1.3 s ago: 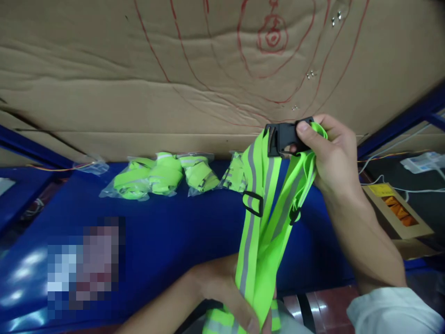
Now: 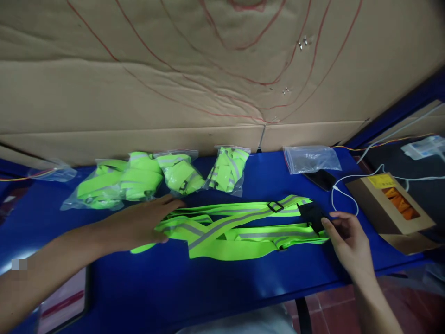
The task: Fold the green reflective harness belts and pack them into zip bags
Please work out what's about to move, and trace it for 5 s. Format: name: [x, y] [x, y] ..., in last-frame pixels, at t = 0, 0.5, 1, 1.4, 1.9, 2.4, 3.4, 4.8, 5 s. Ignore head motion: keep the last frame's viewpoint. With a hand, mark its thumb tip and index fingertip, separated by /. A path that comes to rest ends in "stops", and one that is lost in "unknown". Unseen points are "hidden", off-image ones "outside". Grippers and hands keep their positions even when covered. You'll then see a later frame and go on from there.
green reflective harness belt: [233, 229] [220, 232] [220, 223] [214, 221] [214, 219] [207, 225] [222, 224] [209, 223] [206, 222]
left hand: [167, 223]/[185, 208] [316, 270]/[307, 226] [275, 219]/[289, 213] [266, 217]/[283, 211] [222, 246]/[230, 220] [211, 257]/[225, 234] [208, 286]/[233, 255] [279, 232]/[280, 206] [282, 218]/[275, 195]
right hand: [324, 221]/[330, 215] [313, 220]/[310, 213] [318, 215]/[312, 203] [294, 231]/[290, 202] [285, 224]/[280, 203] [274, 227]/[261, 218] [268, 290]/[252, 259] [293, 217]/[305, 193] [293, 211]/[292, 195]

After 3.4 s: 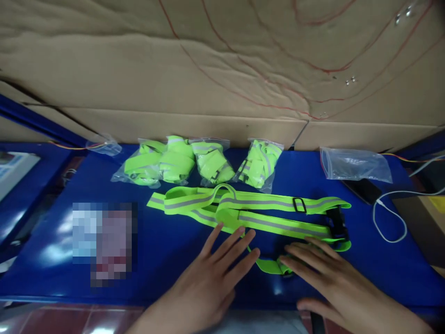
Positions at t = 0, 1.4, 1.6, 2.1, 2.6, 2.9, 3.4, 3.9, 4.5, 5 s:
green reflective harness belt: [250, 219] [236, 215] [232, 213] [224, 213] [225, 212] [237, 213] [244, 211] [244, 211] [258, 209] [258, 208]
left hand: [235, 276]/[263, 253] [310, 238]/[315, 211] [314, 225]/[308, 198] [307, 223]/[307, 202] [306, 224]/[302, 203] [308, 227]/[305, 200] [308, 228]/[304, 202] [307, 224]/[300, 198] [307, 225]/[297, 202] [336, 235]/[323, 203]
right hand: [296, 296]/[281, 261] [329, 226]/[346, 202] [327, 219]/[326, 202] [315, 213]/[321, 193] [307, 204]/[316, 197] [325, 206]/[334, 201] [317, 208]/[319, 193] [309, 209]/[322, 204] [341, 205]/[336, 200] [352, 204]/[336, 204]

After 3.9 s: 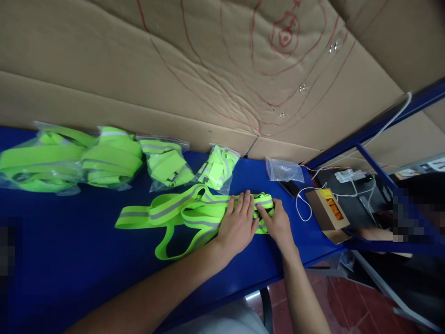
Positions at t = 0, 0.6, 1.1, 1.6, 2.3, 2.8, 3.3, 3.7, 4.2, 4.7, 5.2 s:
green reflective harness belt: [202, 215] [217, 212] [217, 211] [214, 212] [219, 212] [222, 212] [226, 213] [230, 209] [230, 209] [227, 208] [225, 209]
left hand: [258, 217]/[253, 197] [258, 218]/[250, 200] [277, 222]/[268, 199] [270, 219]/[267, 212] [280, 236]/[277, 224] [278, 230]/[279, 227] [278, 232]/[286, 221] [273, 223]/[275, 204] [275, 223]/[282, 211] [271, 225]/[270, 209] [269, 217]/[267, 200]
right hand: [259, 205]/[268, 201] [279, 198]/[276, 197] [285, 197]/[276, 199] [279, 199]/[279, 206] [292, 194]/[281, 204] [299, 194]/[282, 198] [301, 193]/[285, 203] [303, 193]/[288, 204] [299, 194]/[286, 200] [293, 199]/[282, 204] [281, 205]/[294, 215]

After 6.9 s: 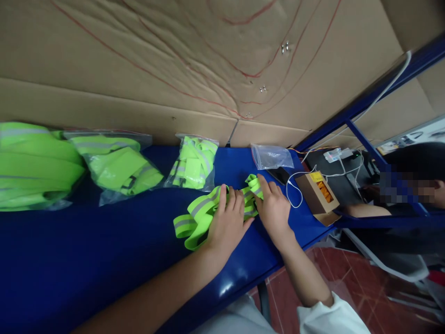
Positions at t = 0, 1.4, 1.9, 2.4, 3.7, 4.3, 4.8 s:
green reflective harness belt: [216, 210] [222, 209] [227, 201] [220, 209] [237, 224] [231, 213] [229, 207]
left hand: [252, 215]/[243, 191] [240, 225]/[229, 200] [235, 216]/[231, 196] [237, 236]/[230, 212] [233, 208]/[238, 206] [222, 196]/[222, 194] [211, 195]/[216, 196]
right hand: [255, 191]/[259, 175] [242, 194]/[252, 192] [244, 186]/[254, 179] [228, 208]/[222, 189] [240, 257]/[231, 194] [244, 263]/[231, 209] [248, 231]/[235, 216]

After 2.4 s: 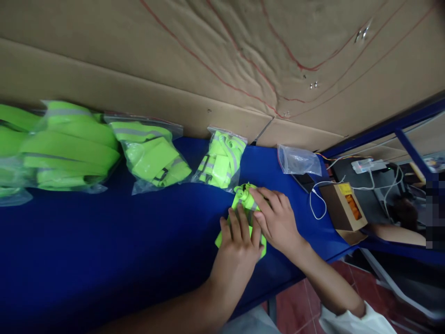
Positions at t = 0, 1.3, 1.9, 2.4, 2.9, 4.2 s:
green reflective harness belt: [243, 212] [264, 232] [257, 219] [256, 212] [253, 215] [246, 218]
left hand: [258, 241]/[253, 215] [260, 214]/[265, 212] [249, 199]/[249, 197] [238, 196]/[244, 198] [240, 202]/[244, 200] [255, 240]/[255, 187]
right hand: [254, 213]/[248, 191] [264, 267]/[260, 200] [266, 274]/[258, 215] [273, 240]/[264, 224] [253, 224]/[246, 220] [250, 228]/[245, 203]

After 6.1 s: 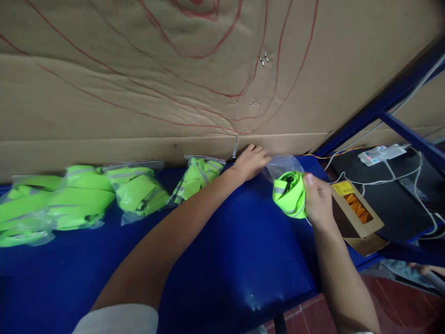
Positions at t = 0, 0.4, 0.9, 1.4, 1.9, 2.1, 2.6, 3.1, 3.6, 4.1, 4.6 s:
green reflective harness belt: [290, 194] [261, 206] [266, 201] [264, 209] [243, 224] [237, 227] [222, 238] [215, 242] [214, 242] [213, 236] [215, 236]
clear plastic zip bag: [282, 167] [245, 172] [242, 173] [219, 187] [191, 216] [194, 220] [184, 232] [182, 234] [196, 240] [197, 231] [210, 232]
left hand: [264, 158]/[263, 161] [231, 193]/[232, 197] [240, 195]/[240, 202] [254, 209]/[253, 219] [234, 250]/[243, 243] [222, 275]/[226, 261] [219, 243]/[208, 217] [215, 251]/[208, 224] [231, 262]/[226, 240] [222, 248]/[223, 226] [233, 259]/[234, 231]
right hand: [303, 176]/[304, 195] [264, 189]/[265, 198] [263, 183]/[270, 198] [259, 191]/[269, 207] [244, 204]/[252, 219] [240, 204]/[248, 220] [230, 221]/[234, 234] [232, 231]/[230, 219] [227, 230]/[233, 210] [223, 236]/[229, 223] [230, 222]/[232, 220]

